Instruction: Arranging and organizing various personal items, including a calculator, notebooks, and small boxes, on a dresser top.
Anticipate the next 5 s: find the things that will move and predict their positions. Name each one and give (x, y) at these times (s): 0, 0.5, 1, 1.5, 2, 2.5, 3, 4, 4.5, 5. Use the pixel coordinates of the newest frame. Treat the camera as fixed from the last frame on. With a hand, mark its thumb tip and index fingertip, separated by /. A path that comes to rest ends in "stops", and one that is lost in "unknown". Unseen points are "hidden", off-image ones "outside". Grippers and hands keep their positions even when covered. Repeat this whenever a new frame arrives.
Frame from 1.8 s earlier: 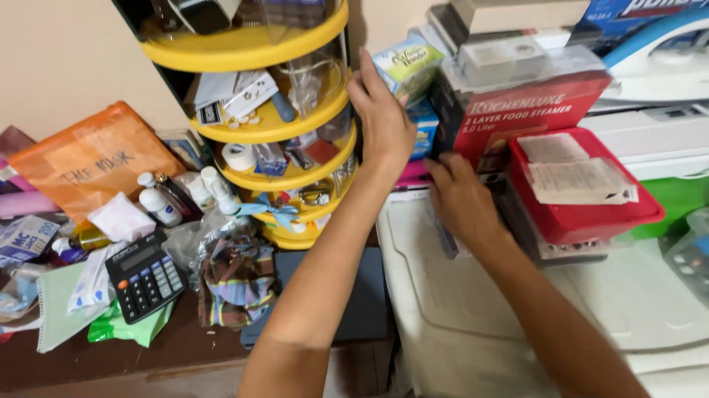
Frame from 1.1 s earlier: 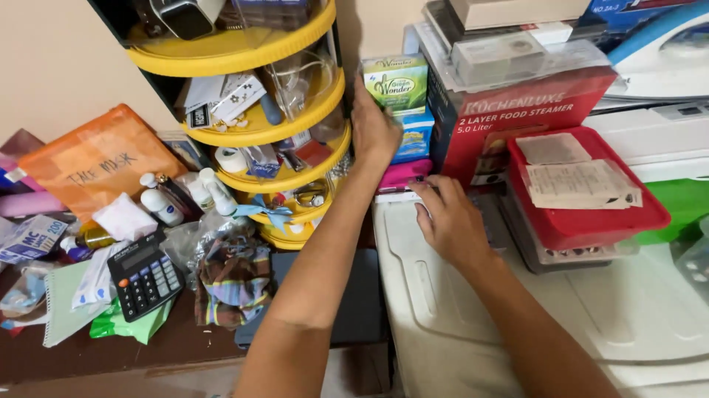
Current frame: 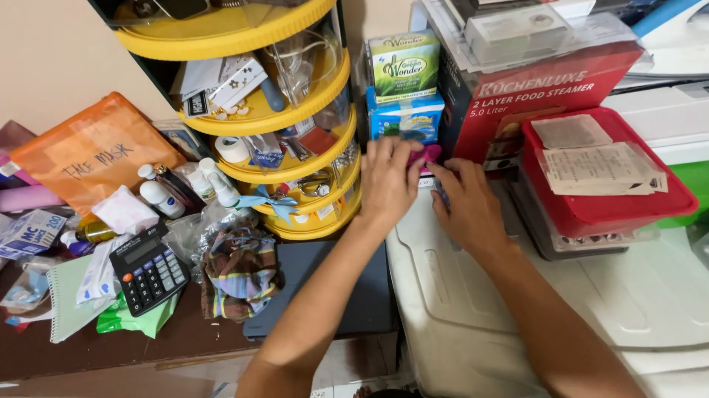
green Wonder box: (403, 66) (403, 66) (403, 66) (412, 64) (416, 74) stops
clear box of blue beads: (442, 197) (439, 195) (439, 195) (439, 195) (451, 215) (436, 213) (427, 224) stops
green wet wipes pack: (135, 315) (135, 315) (135, 315) (135, 315) (135, 315) (135, 315) (135, 315) (135, 315) (146, 307) (120, 274)
white and blue tissue pack: (96, 274) (96, 274) (96, 274) (96, 274) (96, 274) (96, 274) (96, 274) (93, 267) (101, 265) (56, 286)
brown plaid cloth: (239, 274) (239, 274) (239, 274) (239, 274) (239, 274) (239, 274) (217, 281) (68, 288) outside outside
black calculator: (148, 271) (148, 271) (148, 271) (148, 271) (148, 271) (148, 271) (148, 271) (148, 271) (154, 260) (113, 243)
light green spiral notebook: (74, 297) (74, 297) (74, 297) (74, 297) (74, 297) (74, 297) (74, 297) (74, 297) (90, 290) (95, 281)
left hand: (422, 164)/(419, 151) (415, 169)/(396, 130) (414, 145)/(394, 112) (400, 108)/(385, 43) (433, 228)/(431, 213) (382, 248)/(380, 229) (186, 295)/(167, 273) (111, 281)/(76, 263) (101, 267)/(70, 256) (53, 292)/(41, 284)
right hand: (437, 192)/(430, 165) (436, 194)/(429, 169) (433, 197)/(426, 171) (434, 198)/(430, 169) (456, 184)/(444, 168) (423, 208)/(410, 192) (284, 302)/(268, 272) (184, 279)/(142, 262) (182, 315)/(138, 304) (142, 270)/(130, 272)

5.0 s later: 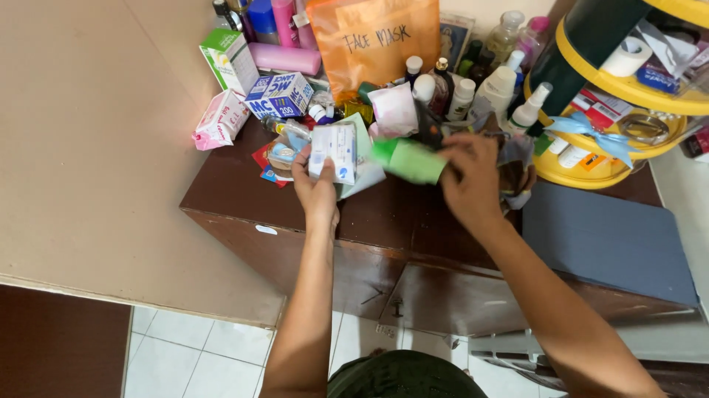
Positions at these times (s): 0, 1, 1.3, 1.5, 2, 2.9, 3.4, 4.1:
green wet wipes pack: (410, 160) (374, 171) (391, 174) (410, 200) (415, 193) (440, 186) (404, 175) (642, 222)
white and blue tissue pack: (333, 154) (361, 159) (369, 161) (374, 162) (378, 149) (418, 140) (441, 134) outside
brown plaid cloth: (510, 166) (510, 166) (457, 168) (444, 158) (433, 150) (467, 174) (486, 187) (490, 176)
light green spiral notebook: (359, 160) (339, 165) stops
left hand: (330, 159)/(310, 148) (335, 151)/(359, 163) (372, 182)/(356, 164) (396, 186)/(365, 159) (424, 200)/(384, 153) (419, 159)/(422, 158) (380, 150)/(412, 154) (601, 180)/(593, 181)
right hand: (443, 162)/(439, 160) (378, 194)/(381, 195) (470, 184)/(464, 165) (443, 166)/(433, 137) (444, 171)/(445, 152) (457, 172)/(490, 132) (478, 172)/(505, 132) outside

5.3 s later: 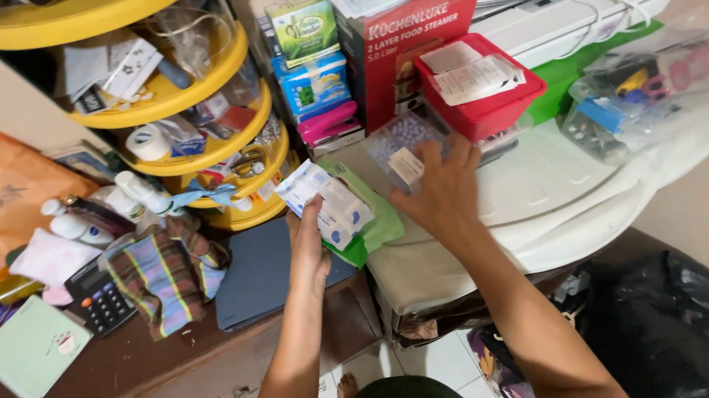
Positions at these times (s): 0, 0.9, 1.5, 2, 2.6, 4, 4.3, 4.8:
clear box of blue beads: (405, 149) (540, 49) (515, 71) (574, 58) (472, 116) (354, 169) (356, 166) (354, 162)
green wet wipes pack: (368, 219) (404, 178) (404, 178) (404, 178) (403, 183) (395, 163) (401, 162) (393, 163)
white and blue tissue pack: (325, 203) (372, 148) (372, 148) (372, 148) (387, 153) (407, 137) stops
left hand: (318, 192)/(303, 202) (429, 126)/(411, 103) (467, 111)/(432, 85) (436, 117)/(422, 93) (393, 184)/(367, 145) (341, 169)/(318, 157) (342, 165)/(316, 146) (367, 176)/(341, 159)
right hand: (389, 190)/(422, 156) (531, 89)/(587, 50) (506, 106)/(556, 68) (570, 94)/(633, 54) (500, 152)/(529, 105) (406, 202)/(408, 172) (404, 200)/(415, 164) (421, 170)/(428, 156)

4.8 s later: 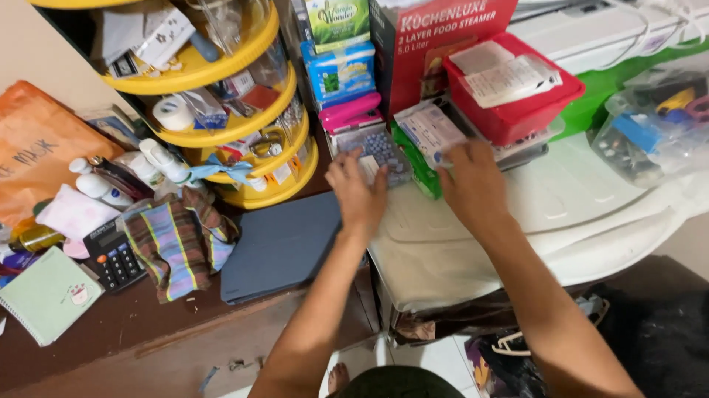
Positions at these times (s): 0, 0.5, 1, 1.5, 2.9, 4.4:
white and blue tissue pack: (430, 133) (430, 119) (440, 128) (452, 135) stops
pale pink soft packet: (75, 213) (75, 213) (75, 213) (75, 213) (255, 199) (450, 124)
left hand: (385, 170)/(361, 150) (403, 177)/(359, 145) (400, 178)/(372, 159) (232, 223)/(224, 214) (254, 203)/(245, 189) (433, 143)/(425, 120)
right hand: (441, 171)/(451, 157) (455, 135)/(452, 112) (420, 164)/(435, 139) (266, 227)/(252, 216) (293, 202)/(286, 184) (452, 184)/(445, 157)

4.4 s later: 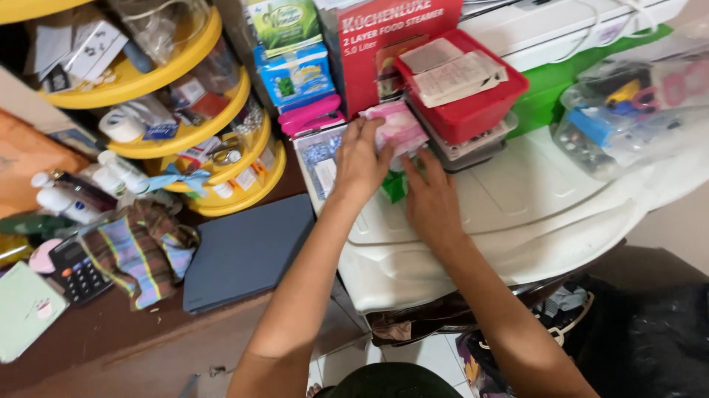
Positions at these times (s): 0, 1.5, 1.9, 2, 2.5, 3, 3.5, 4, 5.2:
brown plaid cloth: (138, 252) (59, 260) (13, 223) outside (68, 279) (76, 275) outside stops
pale pink soft packet: (395, 126) hidden outside stops
clear plastic bag of small bottles: hidden hidden (138, 263) (135, 260) (127, 249) (118, 239) (71, 230) (72, 248) (48, 240)
left hand: (392, 144)/(382, 121) (35, 236)/(61, 215) outside outside/(6, 146) (78, 231)/(81, 226) (91, 243)/(75, 243) (45, 236)/(20, 231) outside outside
right hand: (412, 185)/(403, 158) (126, 231)/(146, 222) (168, 220)/(179, 221) (148, 234)/(136, 244) (216, 227)/(235, 187) (209, 234)/(216, 194) (142, 256)/(134, 236) (85, 283)/(119, 235) (101, 241)/(120, 219)

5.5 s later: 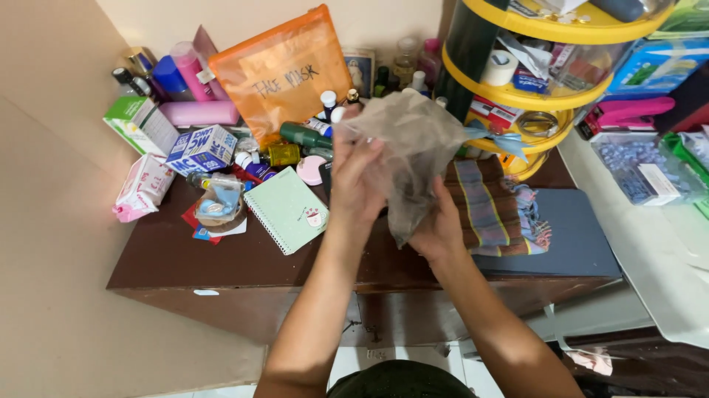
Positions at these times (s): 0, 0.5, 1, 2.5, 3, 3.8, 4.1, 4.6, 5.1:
clear plastic bag of small bottles: (404, 155) (371, 154) (372, 155) (412, 173) (451, 154) (430, 146) (469, 145) (537, 152) (707, 155)
left hand: (381, 135)/(357, 103) (396, 184)/(391, 162) (380, 189)/(383, 179) (381, 181)/(378, 161) (451, 203)/(461, 172) (439, 172)/(409, 157) (471, 168)/(432, 153) (561, 174)/(509, 146) (700, 177)/(652, 137)
right hand: (444, 166)/(406, 164) (425, 154)/(425, 136) (421, 147)/(429, 150) (449, 172)/(441, 159) (466, 149)/(475, 147) (460, 173)/(461, 161) (519, 174)/(523, 165) (591, 175)/(584, 168) (700, 194)/outside

